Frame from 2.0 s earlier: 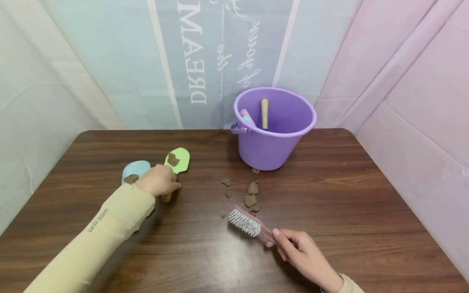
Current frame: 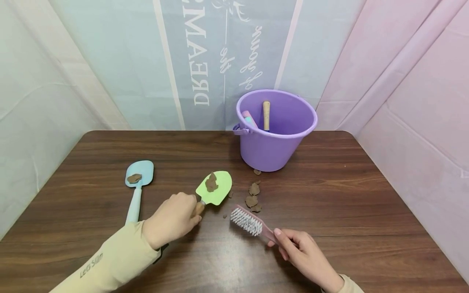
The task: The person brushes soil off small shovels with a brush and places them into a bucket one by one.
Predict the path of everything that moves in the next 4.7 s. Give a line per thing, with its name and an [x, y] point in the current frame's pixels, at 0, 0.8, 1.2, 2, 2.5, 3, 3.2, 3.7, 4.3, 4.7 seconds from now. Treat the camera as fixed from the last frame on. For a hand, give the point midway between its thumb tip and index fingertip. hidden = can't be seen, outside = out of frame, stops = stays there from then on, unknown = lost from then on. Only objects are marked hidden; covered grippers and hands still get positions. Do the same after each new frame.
pink scrubbing brush: [259, 225] [260, 223] [257, 229] [261, 221] [274, 207] [267, 213] [256, 231] [264, 217] [275, 207] [278, 203]
green shovel with wooden handle: [206, 198] [218, 219] [224, 220] [228, 224] [225, 225] [223, 224] [224, 225] [227, 223] [227, 223] [223, 224]
left hand: [195, 218] [206, 239] [211, 245] [215, 253] stops
right hand: [277, 242] [285, 245] [278, 242] [279, 235] [289, 224] [285, 230] [275, 244] [282, 234] [293, 223] [294, 222]

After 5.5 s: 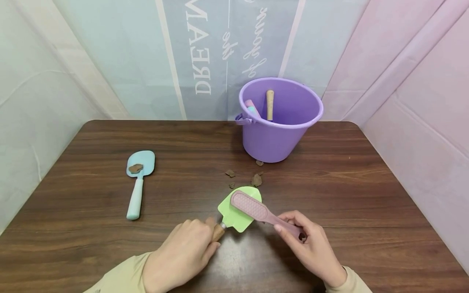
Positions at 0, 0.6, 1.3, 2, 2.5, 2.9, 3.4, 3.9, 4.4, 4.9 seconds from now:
pink scrubbing brush: [263, 213] [282, 196] [268, 216] [271, 219] [279, 203] [279, 206] [266, 231] [275, 217] [284, 198] [288, 195]
green shovel with wooden handle: [228, 221] [229, 223] [231, 215] [231, 216] [231, 219] [233, 217] [236, 218] [235, 219] [232, 221] [226, 208]
left hand: [216, 246] [216, 246] [220, 241] [220, 241] [219, 243] [222, 243] [225, 242] [223, 242] [219, 243] [214, 232]
right hand: [283, 229] [297, 216] [284, 239] [284, 237] [293, 227] [290, 229] [281, 247] [287, 236] [298, 224] [301, 222]

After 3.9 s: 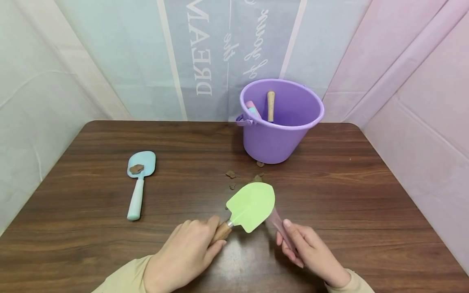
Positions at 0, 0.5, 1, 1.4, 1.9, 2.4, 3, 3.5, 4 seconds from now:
pink scrubbing brush: [276, 218] [285, 200] [289, 196] [286, 200] [284, 201] [285, 202] [284, 203] stops
green shovel with wooden handle: [235, 220] [233, 222] [227, 209] [225, 188] [236, 171] [247, 148] [255, 121] [262, 111] [275, 106]
left hand: [223, 243] [220, 244] [214, 233] [211, 213] [218, 194] [228, 170] [237, 139] [247, 121] [264, 109]
right hand: [288, 237] [299, 225] [301, 223] [300, 225] [297, 227] [297, 228] stops

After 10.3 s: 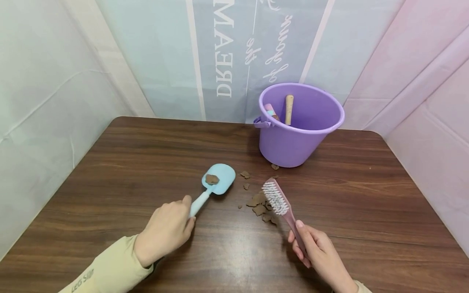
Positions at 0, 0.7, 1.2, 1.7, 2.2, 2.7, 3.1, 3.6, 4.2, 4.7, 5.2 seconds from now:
pink scrubbing brush: [284, 209] [279, 212] [272, 223] [275, 221] [290, 206] [276, 219] [272, 225] [279, 214] [291, 204] [271, 228] [284, 211]
light blue shovel with pale mint handle: [209, 191] [236, 211] [244, 217] [245, 220] [243, 222] [242, 219] [243, 221] [243, 223] [240, 219] [242, 224] [240, 220]
left hand: [191, 218] [214, 237] [222, 244] [221, 247] [217, 249] [217, 248] [221, 247] [218, 246] [216, 245] [221, 247] [215, 245]
right hand: [300, 236] [298, 238] [292, 242] [294, 239] [308, 226] [299, 239] [293, 242] [301, 232] [310, 227] [294, 244] [305, 229]

